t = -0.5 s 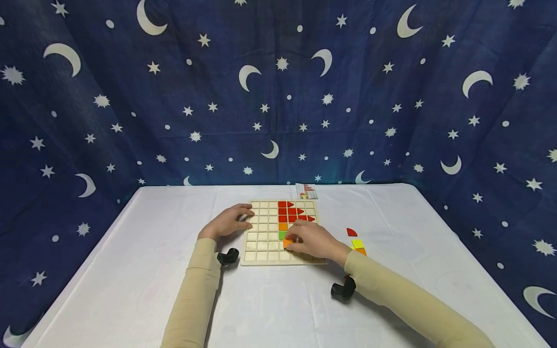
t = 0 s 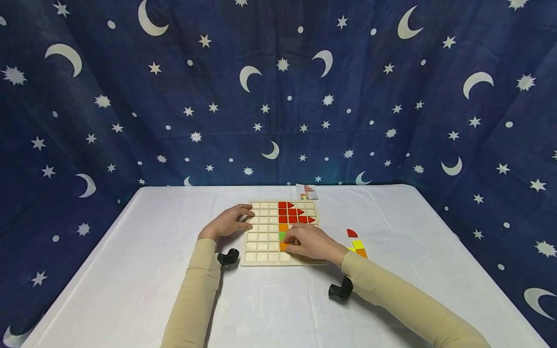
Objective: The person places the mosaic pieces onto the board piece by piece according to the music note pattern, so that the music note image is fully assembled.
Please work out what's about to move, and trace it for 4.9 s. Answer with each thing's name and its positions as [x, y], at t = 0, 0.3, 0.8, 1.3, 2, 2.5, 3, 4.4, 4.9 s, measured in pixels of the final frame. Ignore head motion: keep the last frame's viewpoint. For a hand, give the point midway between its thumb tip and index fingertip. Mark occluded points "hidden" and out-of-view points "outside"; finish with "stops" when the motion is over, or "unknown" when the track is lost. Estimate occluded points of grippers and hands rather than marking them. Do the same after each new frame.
right hand: [286, 249] [286, 248] [311, 242] [355, 235] [350, 233] [347, 238] stops

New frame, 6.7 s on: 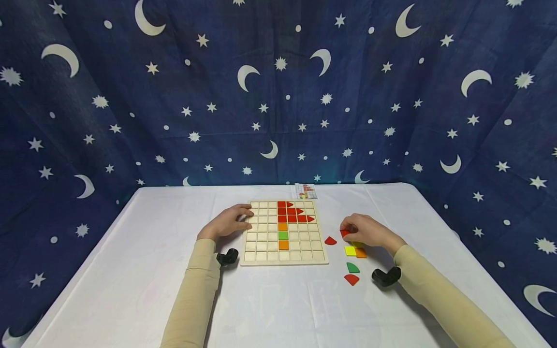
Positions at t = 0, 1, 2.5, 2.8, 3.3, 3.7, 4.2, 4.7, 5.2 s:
red quarter-circle tile: [345, 233] [284, 252] stops
red quarter-circle tile: [331, 241] [331, 241] [331, 241] [331, 241] [330, 240] [330, 238] [332, 234] [333, 234] [307, 228]
right hand: [344, 237] [283, 255] [308, 242] [333, 239] [330, 243] [333, 240] [333, 239] [333, 237] [307, 231]

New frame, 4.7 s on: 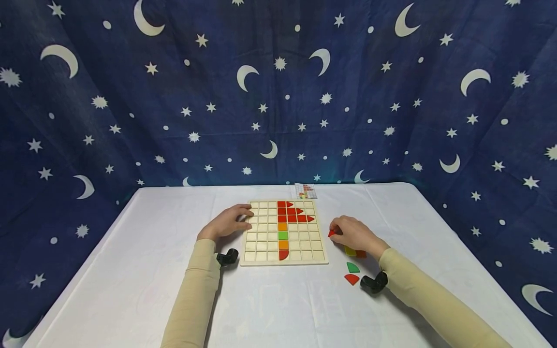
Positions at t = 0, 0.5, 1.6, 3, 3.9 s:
red quarter-circle tile: [332, 233] [307, 228] [271, 234] stops
right hand: [333, 236] [307, 231] [271, 238] [322, 232] [352, 279]

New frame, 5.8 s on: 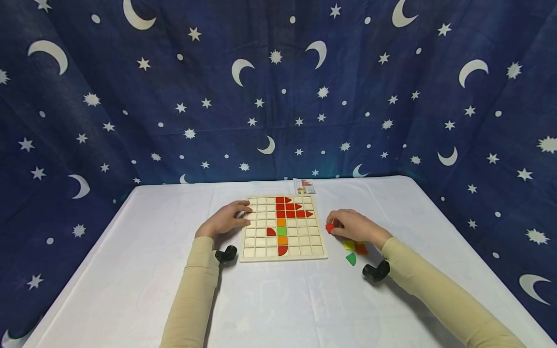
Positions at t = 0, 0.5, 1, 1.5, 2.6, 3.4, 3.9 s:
red quarter-circle tile: [330, 227] [331, 229] [328, 233] [327, 231] [262, 231] stops
right hand: [332, 231] [331, 231] [332, 235] [329, 234] [262, 232] [260, 236] [265, 230]

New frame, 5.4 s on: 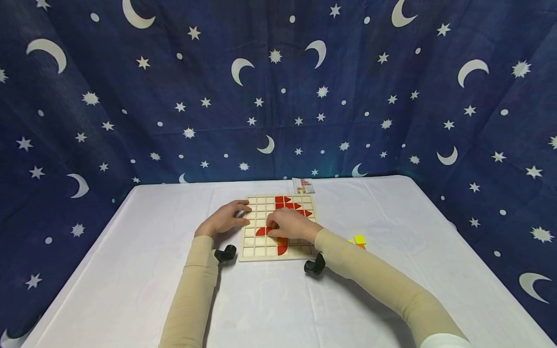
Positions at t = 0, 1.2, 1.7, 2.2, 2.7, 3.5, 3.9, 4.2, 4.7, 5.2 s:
orange square tile: [361, 246] [360, 247] [352, 237] [301, 236] [271, 238] [259, 242] stops
right hand: [270, 233] [360, 251] [351, 241] [299, 238] [269, 242] [259, 244] stops

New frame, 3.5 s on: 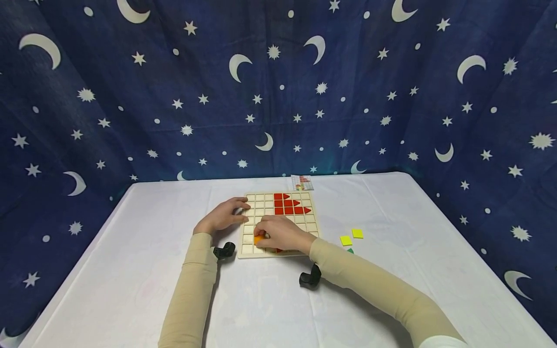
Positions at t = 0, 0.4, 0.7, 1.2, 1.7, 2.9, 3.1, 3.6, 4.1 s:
yellow square tile: [358, 233] [358, 233] [358, 233] [358, 233] [358, 233] [358, 232] [356, 230] [330, 226] [286, 235]
right hand: [258, 242] [260, 241] [258, 241] [259, 240] [258, 240] [360, 233] [358, 233] [330, 230] [286, 238]

